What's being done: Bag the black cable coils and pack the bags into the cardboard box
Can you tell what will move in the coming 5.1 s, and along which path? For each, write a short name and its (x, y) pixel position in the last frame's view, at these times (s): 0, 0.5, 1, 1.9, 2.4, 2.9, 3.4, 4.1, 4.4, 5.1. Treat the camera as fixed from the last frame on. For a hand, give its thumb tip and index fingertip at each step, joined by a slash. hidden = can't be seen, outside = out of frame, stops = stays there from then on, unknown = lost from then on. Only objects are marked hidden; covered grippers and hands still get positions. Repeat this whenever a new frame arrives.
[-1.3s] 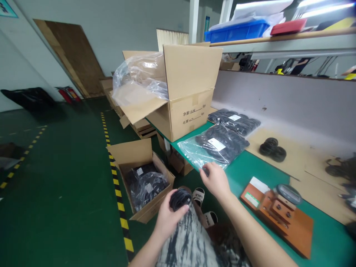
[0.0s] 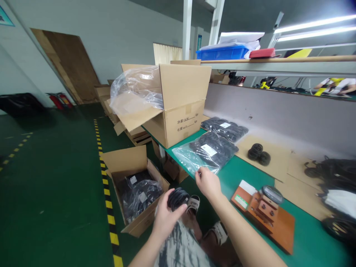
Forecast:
bundle of black cable coils: (178, 199) (183, 188) (182, 181) (181, 169) (184, 170) (193, 166) (197, 166) (202, 166) (203, 166) (207, 166)
left hand: (184, 203)/(175, 189) (189, 193)/(179, 179) (185, 193)/(187, 171) (182, 176)/(185, 163) (188, 177)/(185, 163) (196, 171)/(190, 157) (200, 171)/(195, 156) (199, 174)/(202, 156) (201, 173)/(205, 158) (202, 173)/(213, 166)
right hand: (198, 172)/(199, 175) (205, 173)/(202, 170) (193, 169)/(194, 170) (205, 176)/(203, 171) (199, 170)/(199, 171) (201, 177)/(202, 175) (204, 176)/(202, 180) stops

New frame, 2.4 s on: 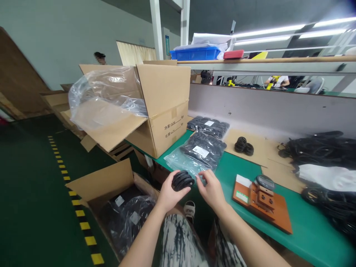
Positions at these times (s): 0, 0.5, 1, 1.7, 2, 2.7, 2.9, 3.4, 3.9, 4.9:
bundle of black cable coils: (182, 181) (190, 174) (194, 173) (199, 171) (200, 171) (204, 170) stops
left hand: (188, 188)/(181, 173) (194, 178)/(186, 165) (199, 177)/(190, 163) (198, 180)/(197, 161) (199, 180)/(200, 162) (201, 179)/(209, 169) (201, 180)/(211, 170) (198, 180)/(201, 160) (197, 175)/(199, 165) (218, 158)/(212, 149)
right hand: (198, 177)/(198, 178) (202, 185)/(202, 182) (205, 183)/(203, 187) (205, 185)/(202, 189) stops

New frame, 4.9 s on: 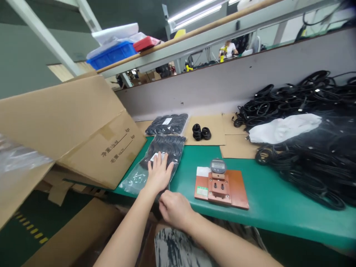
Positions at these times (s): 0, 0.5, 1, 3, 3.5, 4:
clear plastic bag of cable coils with white label: (156, 163) (158, 170) stops
bundle of black cable coils: (197, 132) (197, 129) (195, 129) hidden hidden (165, 236)
left hand: (173, 163)/(167, 153) (202, 137)/(198, 124) (200, 134)/(194, 124) unknown
right hand: (163, 202)/(161, 204) (158, 209)/(156, 208) (157, 209)/(153, 207) unknown

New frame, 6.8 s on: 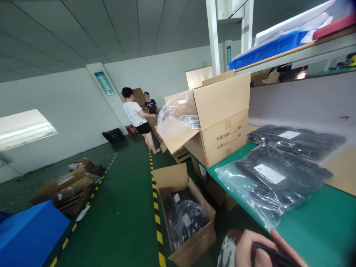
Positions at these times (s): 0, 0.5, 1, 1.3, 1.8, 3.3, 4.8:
bundle of black cable coils: hidden hidden (274, 260) (272, 250) (243, 257) (223, 195) (248, 185)

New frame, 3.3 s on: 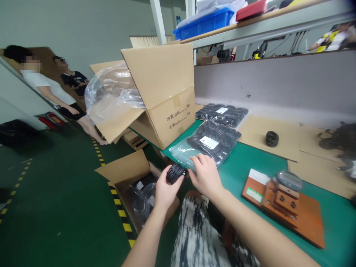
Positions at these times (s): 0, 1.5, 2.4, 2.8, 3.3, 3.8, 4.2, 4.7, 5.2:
bundle of black cable coils: (175, 174) (195, 158) hidden hidden hidden hidden hidden hidden hidden
small bundle of black cable coils: (271, 139) hidden hidden hidden hidden hidden hidden (270, 135) (270, 129)
left hand: (182, 176)/(173, 166) (200, 163)/(187, 146) (201, 158)/(195, 146) (202, 157)/(195, 146) (202, 158)/(196, 147) (196, 165)/(193, 153) (199, 166)/(203, 160) (284, 136)/(275, 128) (284, 136)/(279, 128)
right hand: (191, 167)/(191, 161) (201, 181)/(204, 169) (203, 180)/(205, 170) (203, 181)/(204, 168) (202, 183)/(207, 168) (202, 184)/(208, 167) (215, 175)/(216, 166) (221, 169)/(228, 153) unknown

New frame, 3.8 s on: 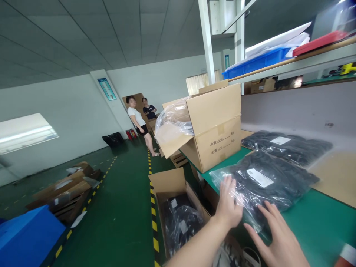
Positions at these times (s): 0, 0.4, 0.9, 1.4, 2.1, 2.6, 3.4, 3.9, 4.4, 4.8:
clear plastic bag of cable coils with white label: (260, 183) (261, 184) (253, 174) (253, 174) (253, 174) (253, 174) (252, 178) stops
small bundle of black cable coils: hidden hidden outside outside (241, 248) (231, 231) (212, 187) (214, 181) (217, 177) hidden
left hand: (239, 198)/(236, 183) (244, 199)/(249, 193) outside outside (237, 264)/(228, 224) (227, 243)/(224, 221) (212, 190)/(210, 181) (216, 184)/(212, 176) (222, 175)/(218, 170) (222, 178)/(221, 169)
right hand: (248, 225)/(256, 206) (267, 219)/(269, 209) (277, 215)/(288, 196) unknown

